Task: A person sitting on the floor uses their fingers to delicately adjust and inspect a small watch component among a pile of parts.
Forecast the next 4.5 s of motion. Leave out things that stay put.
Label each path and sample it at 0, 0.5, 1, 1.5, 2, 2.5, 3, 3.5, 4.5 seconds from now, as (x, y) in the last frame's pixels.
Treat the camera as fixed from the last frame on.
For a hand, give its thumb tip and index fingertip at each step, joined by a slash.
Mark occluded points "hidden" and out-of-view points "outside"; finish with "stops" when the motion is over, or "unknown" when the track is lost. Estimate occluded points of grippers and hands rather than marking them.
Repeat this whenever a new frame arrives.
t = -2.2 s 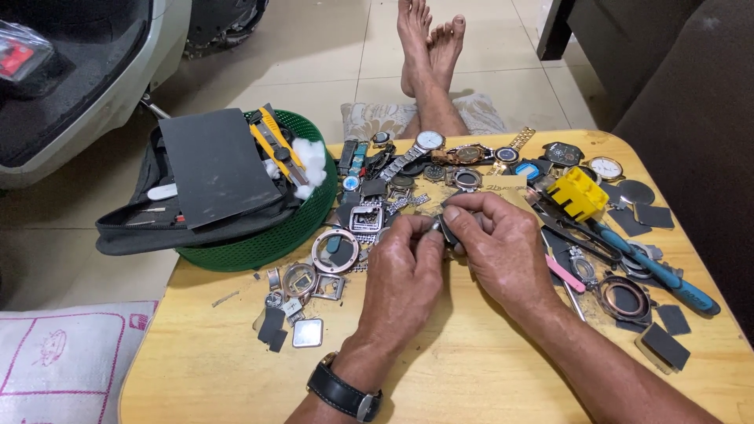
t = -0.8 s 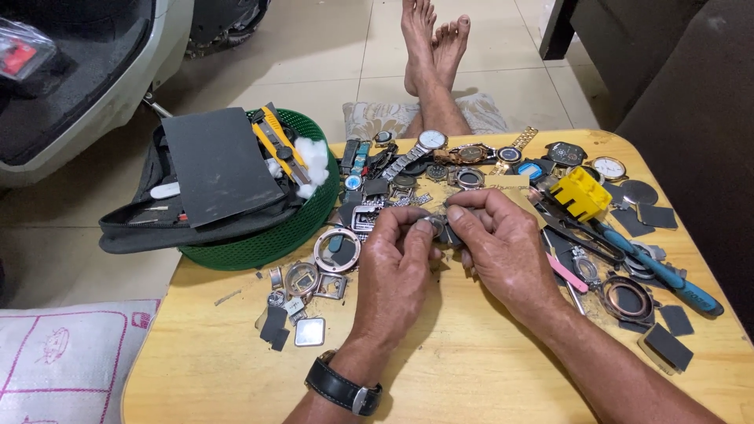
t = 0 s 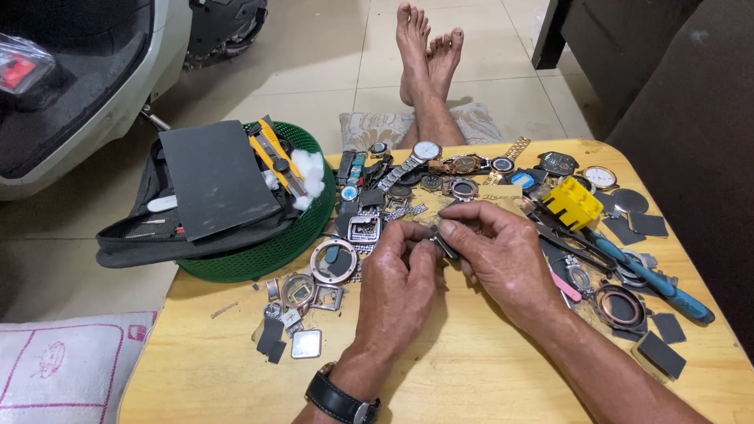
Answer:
small dark sandpaper piece: (448, 241) (451, 227) (451, 226) (448, 230) (446, 227) (448, 229) (447, 228) (450, 223) (444, 230)
left hand: (426, 244)/(437, 238) (428, 246)/(429, 222) (418, 239)/(427, 221) (425, 244)/(434, 231) (422, 240)/(435, 232) (425, 247)/(438, 240) (423, 254)/(438, 243) (428, 248)/(433, 240) (419, 245)/(430, 237)
right hand: (444, 229)/(448, 214) (449, 228)/(455, 207) (457, 224)/(458, 201) (446, 220)/(450, 204) (447, 219)/(452, 212) (446, 219)/(449, 212) (441, 224)/(443, 217) (442, 241)/(441, 225) (445, 220)/(448, 212)

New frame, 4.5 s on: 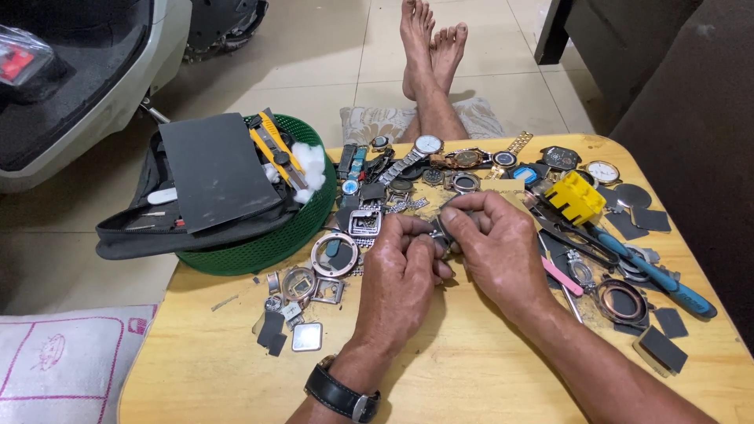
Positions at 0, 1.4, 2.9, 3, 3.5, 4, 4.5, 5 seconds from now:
left hand: (422, 240)/(433, 231) (420, 242)/(437, 232) (412, 230)/(426, 222) (424, 232)/(438, 224) (433, 233)/(441, 227) (428, 241)/(431, 220) (429, 245)/(423, 213) (430, 243)/(433, 221)
right hand: (448, 215)/(452, 206) (446, 217)/(449, 210) (440, 216)/(439, 232) (441, 215)/(440, 231) (449, 217)/(448, 215) (453, 222)/(459, 203) (452, 220)/(460, 205) (442, 219)/(444, 214)

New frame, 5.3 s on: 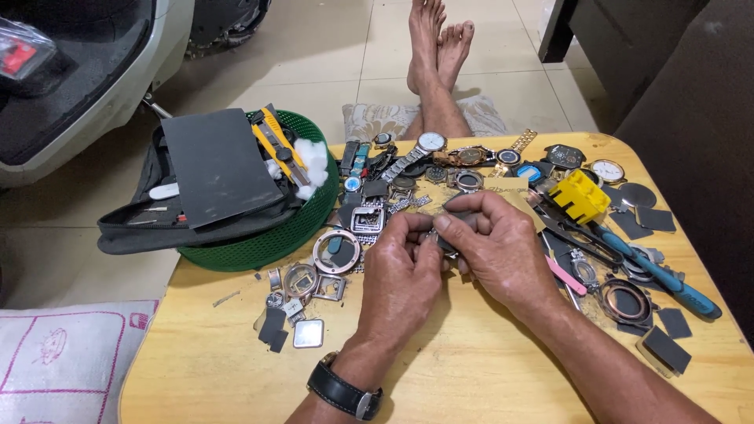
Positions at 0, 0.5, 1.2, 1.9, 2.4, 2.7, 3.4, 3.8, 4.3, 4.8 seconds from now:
left hand: (430, 242)/(438, 223) (435, 238)/(427, 212) (440, 241)/(434, 212) (434, 239)/(427, 212) (442, 245)/(434, 214) (442, 243)/(434, 214) (431, 235)/(436, 221) (430, 233)/(435, 225) (433, 236)/(427, 212) (436, 241)/(428, 210)

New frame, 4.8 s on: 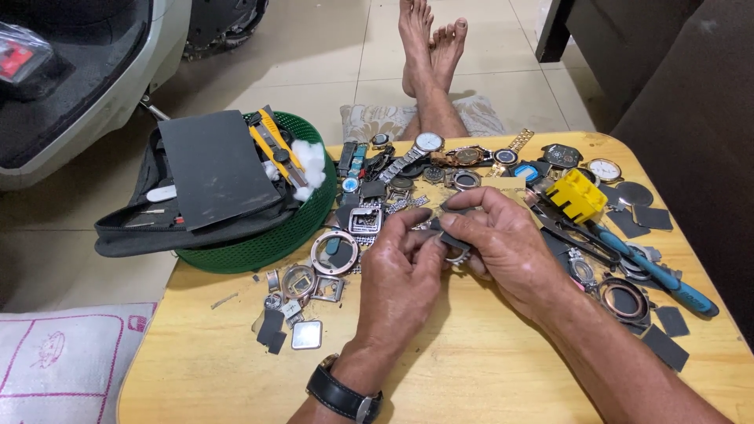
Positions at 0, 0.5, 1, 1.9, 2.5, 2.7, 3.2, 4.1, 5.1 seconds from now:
left hand: (434, 241)/(426, 210) (437, 241)/(436, 220) (429, 235)/(432, 223) (434, 242)/(436, 213) (417, 241)/(419, 207) (428, 243)/(433, 214) (419, 241)/(423, 210) (429, 243)/(423, 210) (417, 232)/(414, 210)

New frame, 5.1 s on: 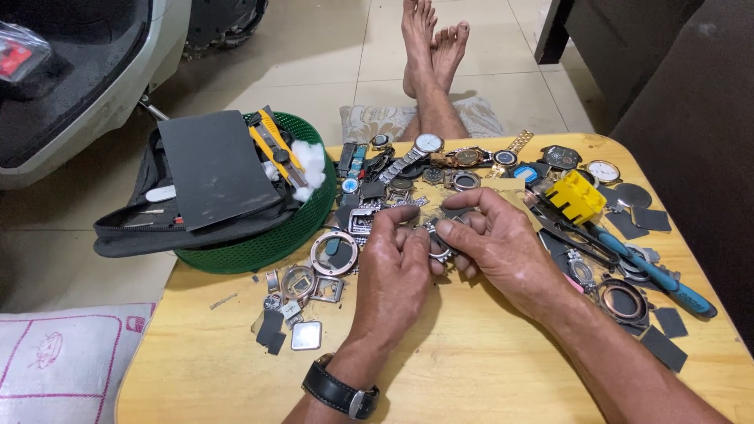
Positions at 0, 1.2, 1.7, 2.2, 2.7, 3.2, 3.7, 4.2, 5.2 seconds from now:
silver metal watch case: (438, 241) (444, 246) (454, 242) (442, 241) (439, 241) (442, 242) (443, 242) (449, 246) (439, 238)
left hand: (418, 232)/(414, 209) (419, 231)/(421, 210) (446, 247)/(438, 213) (427, 238)/(421, 213) (418, 237)/(416, 213) (420, 237)/(420, 212) (420, 236)/(422, 209) (427, 238)/(430, 212) (421, 232)/(434, 223)
right hand: (442, 226)/(448, 206) (440, 229)/(441, 208) (460, 218)/(457, 205) (447, 234)/(446, 204) (443, 216)/(445, 212) (442, 220)/(445, 208) (443, 221)/(446, 207) (450, 216)/(454, 205) (437, 233)/(447, 209)

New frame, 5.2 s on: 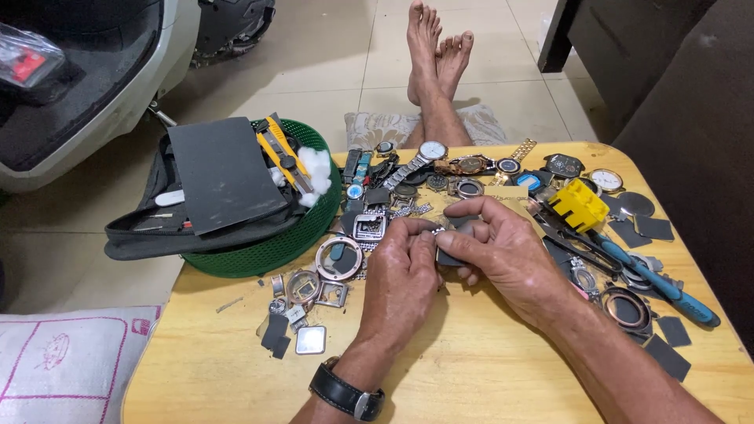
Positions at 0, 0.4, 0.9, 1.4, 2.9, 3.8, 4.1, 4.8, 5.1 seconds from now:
left hand: (424, 238)/(436, 229) (429, 240)/(434, 226) (428, 241)/(429, 222) (435, 241)/(438, 222) (444, 251)/(447, 238) (421, 240)/(426, 234) (440, 248)/(440, 235) (445, 247)/(448, 239) (448, 246)/(450, 235)
right hand: (440, 239)/(450, 215) (447, 246)/(444, 218) (445, 248)/(443, 222) (456, 228)/(454, 218) (459, 231)/(455, 210) (447, 227)/(458, 211) (453, 236)/(454, 207) (458, 224)/(450, 209) (459, 222)/(454, 210)

